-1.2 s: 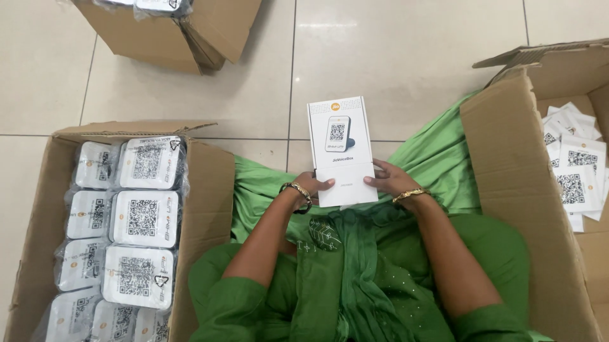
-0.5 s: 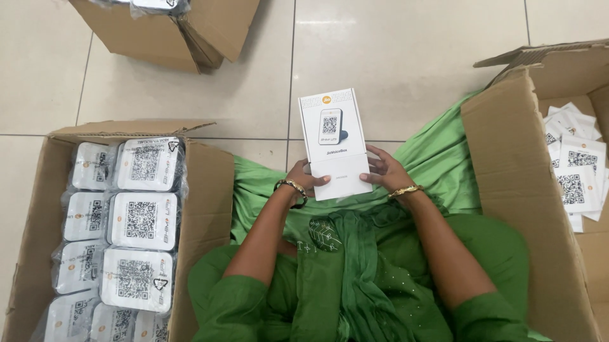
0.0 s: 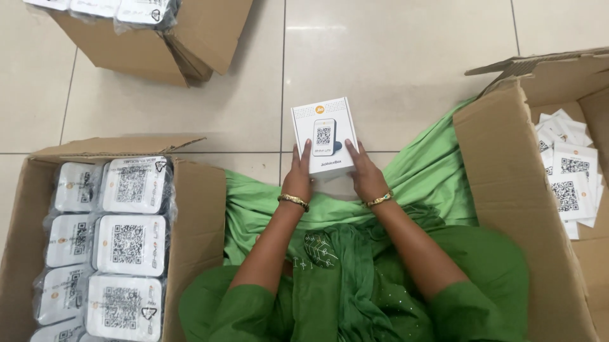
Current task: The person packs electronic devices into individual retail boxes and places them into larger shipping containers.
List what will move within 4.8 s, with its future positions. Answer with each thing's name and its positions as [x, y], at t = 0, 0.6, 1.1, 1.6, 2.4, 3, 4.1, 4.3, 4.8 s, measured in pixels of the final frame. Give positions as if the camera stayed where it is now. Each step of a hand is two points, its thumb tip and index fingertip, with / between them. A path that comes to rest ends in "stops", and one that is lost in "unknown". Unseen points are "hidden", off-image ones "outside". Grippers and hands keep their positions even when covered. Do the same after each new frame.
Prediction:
white retail box with device picture: [324, 139] [408, 123] hidden hidden outside stops
white retail box with device picture: hidden hidden hidden hidden hidden hidden [368, 152] [346, 166] [332, 150]
left hand: [309, 183]/[307, 140] [402, 185]/[394, 142] [487, 293]/[504, 270] [437, 265]/[445, 240] [336, 226]/[336, 208] [339, 231]/[338, 214] [341, 211]/[336, 198] [343, 204]/[324, 181] [332, 188]/[307, 167]
right hand: [348, 177]/[349, 139] [448, 159]/[450, 144] unknown

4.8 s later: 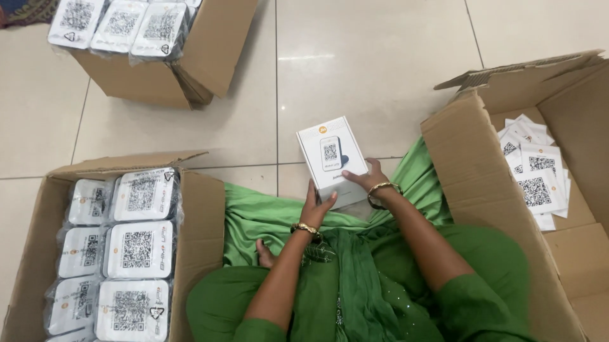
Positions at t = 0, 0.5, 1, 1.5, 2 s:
white retail box with device picture: [333, 160] [348, 167] [343, 170] [348, 169] [364, 174]
white QR code card: hidden hidden [350, 113] [354, 125] outside
left hand: [334, 193]/[310, 176] [334, 190]/[325, 183] [333, 180]/[317, 151] [343, 162]/[321, 131] [546, 179]/[558, 147]
right hand: [344, 172]/[368, 161] [368, 184]/[385, 200] [359, 166]/[373, 144] [373, 132]/[379, 130] [607, 202]/outside

